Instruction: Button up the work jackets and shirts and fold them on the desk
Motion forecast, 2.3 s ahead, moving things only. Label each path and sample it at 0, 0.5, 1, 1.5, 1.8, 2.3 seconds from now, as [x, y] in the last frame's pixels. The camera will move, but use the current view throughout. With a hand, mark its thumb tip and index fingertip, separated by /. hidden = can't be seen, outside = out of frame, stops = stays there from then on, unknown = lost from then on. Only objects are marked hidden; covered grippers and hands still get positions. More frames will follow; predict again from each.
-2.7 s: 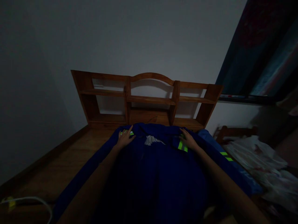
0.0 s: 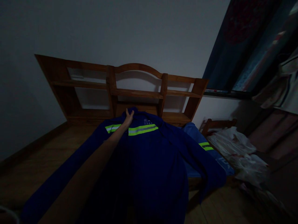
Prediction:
dark blue work jacket with reflective stripes: [142, 165] [133, 168] [128, 173] [130, 168] [133, 165] [130, 167]
left hand: [132, 110]/[127, 108] [122, 157]/[120, 145] [112, 187]/[115, 168] [121, 132]/[125, 128] [125, 138]/[129, 132] [125, 137]/[124, 135]

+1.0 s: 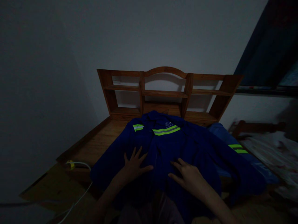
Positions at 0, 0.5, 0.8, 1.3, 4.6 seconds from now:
left hand: [149, 167]/[149, 154] [151, 126]/[154, 124] [153, 132]/[157, 128] [154, 131]/[153, 129] unknown
right hand: [172, 171]/[170, 160] [160, 130]/[155, 124] [171, 119]/[169, 116] [158, 135]/[159, 128] [166, 128]/[166, 120]

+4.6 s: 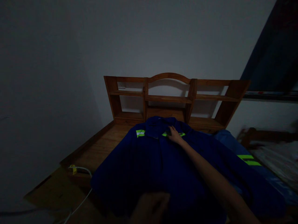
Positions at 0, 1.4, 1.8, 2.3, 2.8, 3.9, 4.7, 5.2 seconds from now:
right hand: [169, 134]/[169, 126] [164, 139]/[161, 137] [166, 135]/[164, 132] [166, 135]/[164, 132] [167, 133]/[165, 133] [165, 137]/[165, 136] stops

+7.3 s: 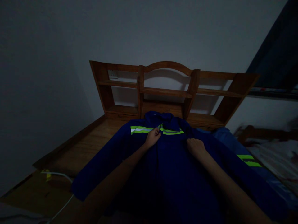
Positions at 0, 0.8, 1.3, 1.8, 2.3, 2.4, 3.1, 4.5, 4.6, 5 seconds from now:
left hand: [162, 133]/[161, 133] [123, 133]/[121, 132] [133, 131]/[138, 123] [158, 154]/[157, 151] [166, 147]/[163, 145] [165, 146]/[162, 145] [166, 147]/[164, 144] [164, 147]/[162, 146] [164, 147]/[162, 146] [163, 147]/[162, 143]
right hand: [189, 143]/[189, 144] [210, 137]/[211, 136] [196, 136]/[193, 130] [173, 156]/[167, 154] [171, 143]/[168, 141] [170, 144]/[167, 142] [169, 145]/[167, 144] [164, 149]/[165, 146] stops

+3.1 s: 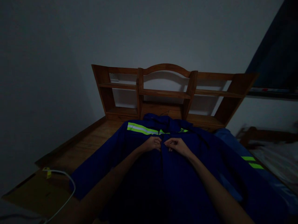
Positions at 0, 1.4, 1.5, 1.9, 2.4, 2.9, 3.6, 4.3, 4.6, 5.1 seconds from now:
right hand: [167, 145]/[165, 144] [162, 149]/[163, 147] [162, 149]/[162, 146] [162, 147]/[162, 145] [162, 150]/[163, 148] [162, 150]/[162, 147] [164, 145]/[164, 146] stops

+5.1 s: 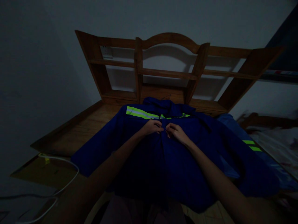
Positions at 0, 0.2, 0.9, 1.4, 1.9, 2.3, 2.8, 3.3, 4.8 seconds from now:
dark blue work jacket with reflective stripes: [163, 151] [163, 151] [163, 151] [163, 151] [163, 151] [163, 152] [160, 156] [161, 157] [165, 146]
left hand: [165, 131]/[163, 128] [165, 131]/[162, 129] [165, 133]/[161, 131] [164, 132]/[161, 132] [167, 130]/[162, 132] [164, 127]/[159, 134] [104, 141]/[107, 141] [142, 148]/[141, 136] [149, 121]/[151, 119]
right hand: [167, 128]/[167, 130] [167, 130]/[166, 130] [167, 130]/[165, 130] [167, 131]/[166, 130] [166, 131]/[166, 132] [166, 128]/[167, 130] [171, 131]/[170, 132] [201, 138]/[209, 133] [185, 128]/[179, 124]

